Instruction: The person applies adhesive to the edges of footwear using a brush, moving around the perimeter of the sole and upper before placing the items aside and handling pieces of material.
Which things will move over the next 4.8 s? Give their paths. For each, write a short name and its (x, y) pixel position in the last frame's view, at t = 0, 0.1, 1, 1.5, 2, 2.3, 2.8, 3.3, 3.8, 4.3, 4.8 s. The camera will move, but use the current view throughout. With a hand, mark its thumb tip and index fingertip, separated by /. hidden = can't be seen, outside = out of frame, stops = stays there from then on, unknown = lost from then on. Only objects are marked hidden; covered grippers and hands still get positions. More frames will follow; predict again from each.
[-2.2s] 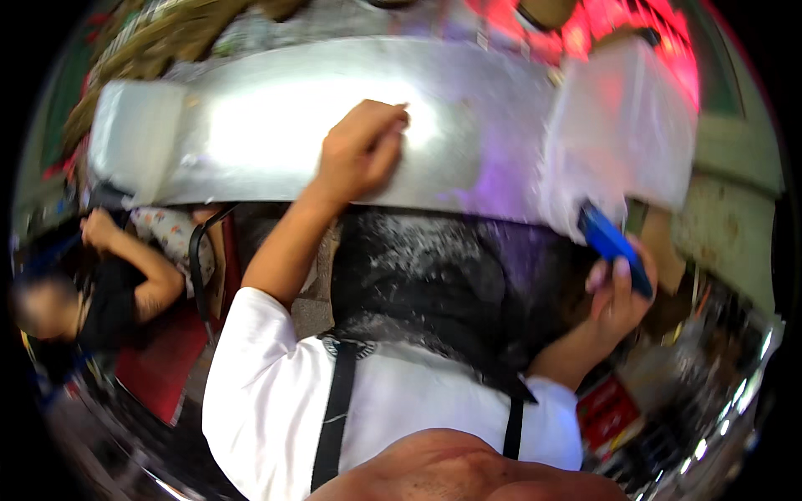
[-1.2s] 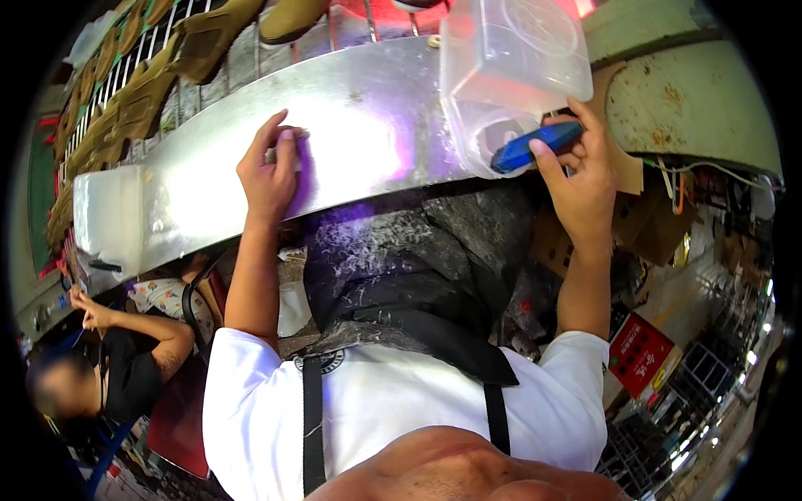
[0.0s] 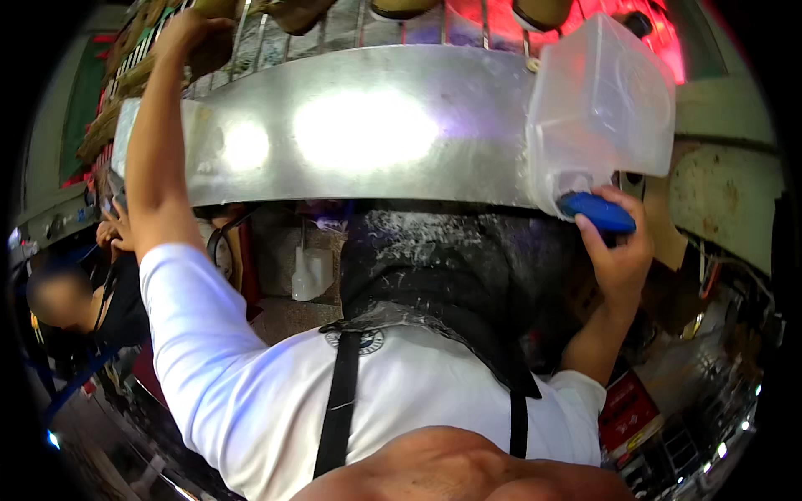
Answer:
blue-green glue brush: (595, 212) (595, 222) (590, 217) (594, 216) (470, 192) (436, 275) (458, 266) (484, 199) (497, 165) (470, 257) (467, 298)
tan suede ankle boot: (211, 38) (203, 41) (353, 86) (310, 113) (371, 215) (373, 217) (375, 211) (378, 212) (378, 211) (385, 220) (393, 234)
left hand: (230, 41)/(206, 35) (220, 28)/(186, 38) (383, 167)/(375, 105) (358, 161)/(346, 101) (359, 256)/(345, 231) (371, 241)/(349, 240) (366, 250)/(353, 252) (372, 249)/(359, 260) (374, 249)/(362, 259) (368, 251)/(373, 259) (380, 250)/(396, 247)
right hand: (583, 232)/(600, 203) (584, 226)/(604, 202) (586, 215)/(590, 199) (609, 217)/(604, 206) (498, 215)/(476, 196) (447, 285)/(439, 250) (452, 278)/(453, 248) (479, 204)/(481, 181) (486, 168)/(493, 148) (473, 267)/(464, 237) (466, 315)/(467, 283)

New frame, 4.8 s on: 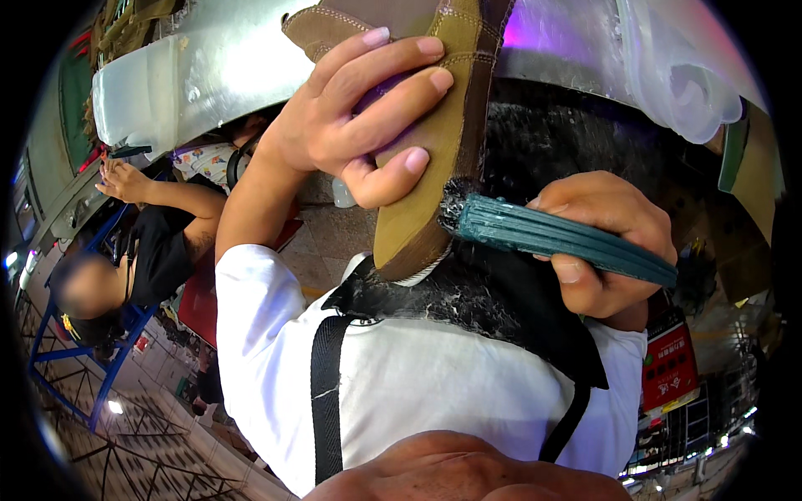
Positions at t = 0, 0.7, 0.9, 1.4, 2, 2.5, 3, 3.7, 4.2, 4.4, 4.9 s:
blue-green glue brush: (560, 238) (626, 322) (653, 319) (699, 406) (746, 364) (771, 242) hidden hidden hidden hidden hidden
tan suede ankle boot: (429, 113) (493, 146) (510, 144) (580, 138) (662, 52) outside hidden hidden (650, 44) (649, 75) (642, 67)
left hand: (410, 139)/(429, 132) (478, 101)/(524, 139) (489, 95)/(545, 132) (507, 114)/(630, 70) unknown
right hand: (556, 268)/(563, 208) (602, 348)/(631, 295) (637, 337)/(661, 299) (691, 397)/(728, 368) unknown

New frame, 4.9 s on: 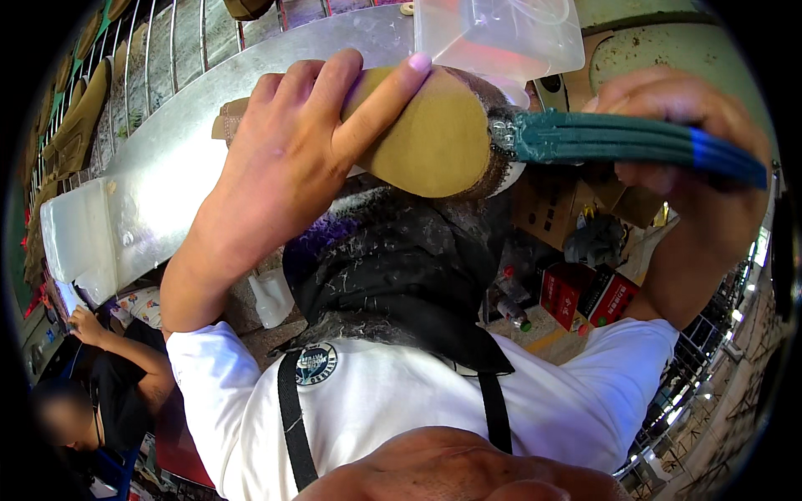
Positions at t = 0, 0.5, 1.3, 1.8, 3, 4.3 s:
blue-green glue brush: (627, 142) (569, 218) (511, 124) (497, 134) (560, 81) (494, 237)
tan suede ankle boot: (407, 132) (404, 97) (273, 72) (342, 181) (365, 205) (356, 213)
left hand: (331, 143)/(404, 61) (310, 135)/(390, 25) (279, 123)/(216, 33) (313, 194)/(294, 74) (335, 287)/(336, 142) (342, 211)/(320, 106)
right hand: (664, 161)/(627, 113) (566, 212)/(578, 175) (508, 125)/(510, 113) (559, 146)/(519, 120) (576, 104)/(562, 49) (496, 260)/(490, 215)

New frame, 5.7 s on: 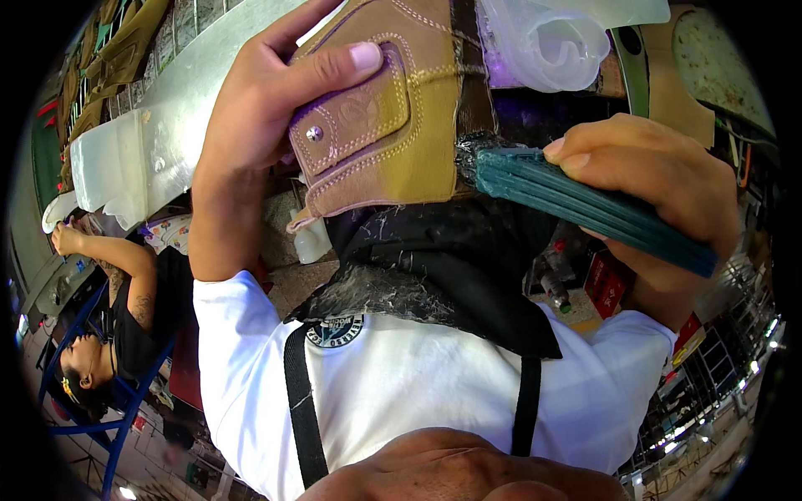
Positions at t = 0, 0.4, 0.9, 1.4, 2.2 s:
blue-green glue brush: (586, 203) (613, 200) (669, 182) (682, 195) (638, 206)
tan suede ankle boot: (391, 106) (389, 98) (361, 75) (340, 151) (377, 176)
left hand: (401, 42)/outside outside (271, 21)/(342, 9) (333, 185)/(391, 207) (393, 216)/(470, 214)
right hand: (587, 221)/(577, 158) (612, 218)/(605, 154) (658, 228)/(666, 166) (680, 207)/(681, 166) (644, 235)/(633, 223)

